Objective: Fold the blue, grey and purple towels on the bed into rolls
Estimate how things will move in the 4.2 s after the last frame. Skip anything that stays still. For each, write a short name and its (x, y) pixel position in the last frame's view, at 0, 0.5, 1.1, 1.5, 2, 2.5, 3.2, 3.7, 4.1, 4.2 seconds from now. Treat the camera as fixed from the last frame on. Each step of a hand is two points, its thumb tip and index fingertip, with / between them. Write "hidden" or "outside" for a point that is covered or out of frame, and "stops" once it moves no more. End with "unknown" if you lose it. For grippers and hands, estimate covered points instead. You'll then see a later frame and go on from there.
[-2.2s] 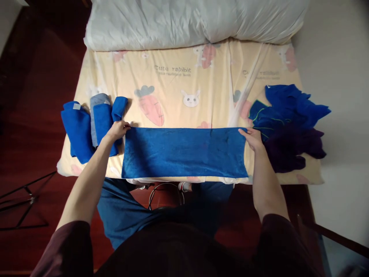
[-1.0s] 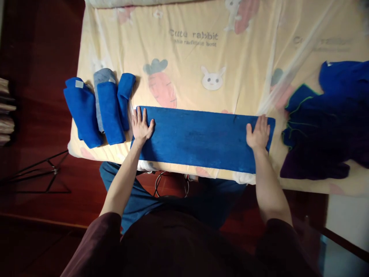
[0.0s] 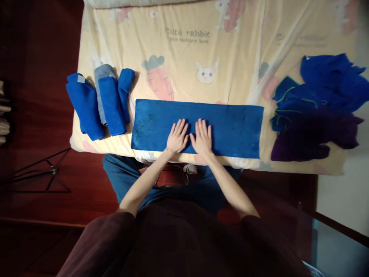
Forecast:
left hand: (187, 134)/(188, 121) (188, 140)/(190, 127) (144, 141)/(138, 129) (144, 141)/(138, 129) (161, 116)/(156, 105) (151, 110)/(143, 101) (131, 176)/(125, 164) (121, 169)/(111, 162) stops
right hand: (195, 132)/(199, 119) (190, 138)/(193, 126) (249, 145)/(260, 137) (252, 145)/(262, 137) (219, 122)/(225, 111) (247, 113)/(261, 108) (225, 173)/(235, 167) (209, 169)/(209, 164) (191, 165)/(192, 159) (192, 162)/(192, 158)

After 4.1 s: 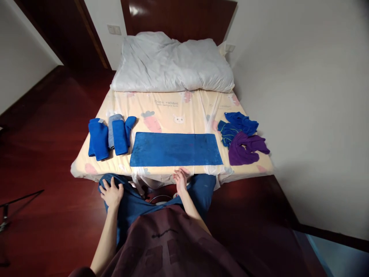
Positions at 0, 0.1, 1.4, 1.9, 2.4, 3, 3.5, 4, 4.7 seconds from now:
long teal-blue towel: (176, 149) (176, 149) (176, 149) (177, 150) (176, 149) (178, 146) (182, 129) (166, 131) (161, 139)
left hand: (120, 184)/(112, 178) (120, 183)/(112, 178) (176, 134)/(176, 133) (179, 134)/(177, 137) (178, 131)/(176, 134) (179, 125)/(179, 129) (156, 98)/(154, 106) (127, 99)/(126, 103) (122, 123)/(121, 117)
right hand: (178, 171)/(179, 169) (179, 169)/(179, 168) (181, 162)/(179, 166) (181, 163)/(177, 163) (181, 165)/(177, 164) (184, 159)/(181, 162) (214, 129)/(210, 140) (205, 108)/(202, 121) (200, 126)/(205, 122)

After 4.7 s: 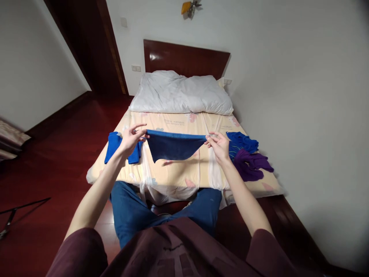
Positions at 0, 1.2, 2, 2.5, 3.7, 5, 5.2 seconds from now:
long teal-blue towel: (175, 145) (178, 134) (174, 162) (174, 162) stops
left hand: (148, 131)/(146, 128) (152, 145)/(152, 145) (157, 178)/(154, 178) (159, 162)/(157, 164) (160, 141)/(160, 142) (165, 141)/(165, 137) (171, 146)/(171, 141)
right hand: (206, 137)/(209, 135) (201, 149)/(203, 148) (191, 179)/(193, 178) (188, 164)/(190, 165) (188, 145)/(188, 145) (183, 144)/(183, 141) (174, 147)/(174, 143)

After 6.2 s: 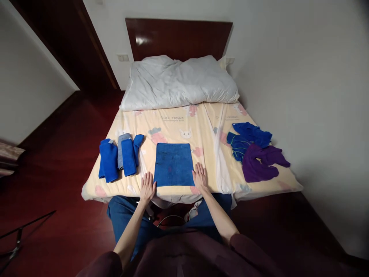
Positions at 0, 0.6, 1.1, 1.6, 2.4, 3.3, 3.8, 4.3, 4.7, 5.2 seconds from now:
long teal-blue towel: (174, 165) (174, 165) (175, 170) (175, 170) (175, 167) (176, 167) (175, 167) (176, 172) stops
left hand: (155, 183)/(152, 173) (156, 187)/(162, 180) (153, 192)/(160, 186) (153, 191)/(159, 186) (155, 183)/(156, 184) (158, 184)/(156, 177) (165, 187)/(167, 178) (160, 190)/(166, 183) (155, 188)/(158, 185) (156, 183)/(154, 187)
right hand: (193, 171)/(194, 164) (193, 186)/(188, 180) (197, 191)/(191, 187) (198, 192)/(191, 188) (196, 183)/(195, 183) (195, 180)/(194, 176) (191, 185)/(187, 177) (195, 190)/(189, 182) (200, 190)/(194, 184) (197, 183)/(197, 186)

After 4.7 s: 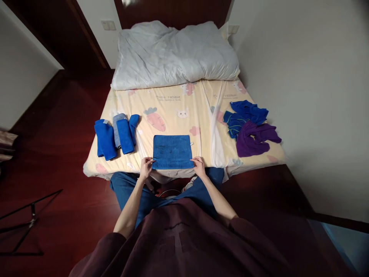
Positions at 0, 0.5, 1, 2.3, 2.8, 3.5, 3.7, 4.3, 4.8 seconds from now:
left hand: (152, 164)/(155, 161) (153, 159)/(152, 163) (153, 159)/(152, 162) (153, 168)/(156, 162) (155, 159)/(154, 160) (166, 165)/(166, 156) (158, 166)/(161, 156) (154, 166)/(157, 160) (155, 156)/(154, 155)
right hand: (194, 164)/(189, 160) (192, 158)/(192, 161) (191, 157)/(193, 161) (194, 166)/(190, 160) (191, 157)/(192, 159) (181, 164)/(178, 156) (188, 163)/(185, 155) (194, 164)/(190, 158) (191, 153)/(192, 156)

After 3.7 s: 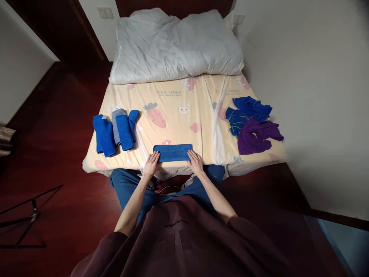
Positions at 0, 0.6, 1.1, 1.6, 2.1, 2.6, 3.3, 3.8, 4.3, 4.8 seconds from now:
long teal-blue towel: (173, 153) (174, 157) (174, 154) (174, 154) (174, 154) (174, 154) (174, 156) (173, 155) (164, 145) (137, 131)
left hand: (158, 163)/(161, 153) (154, 163)/(157, 157) (155, 153)/(154, 152) (155, 153)/(154, 152) (165, 159)/(163, 150) (161, 152)/(162, 149) (161, 159)/(161, 156) (161, 162)/(162, 157) (160, 158)/(160, 154) (141, 143)/(139, 141)
right hand: (189, 160)/(186, 152) (194, 162)/(190, 156) (191, 151)/(192, 153) (191, 152)/(192, 153) (182, 157)/(181, 150) (196, 157)/(197, 155) (190, 156)/(195, 156) (187, 146)/(189, 149) (167, 136)/(168, 132) (132, 125)/(128, 120)

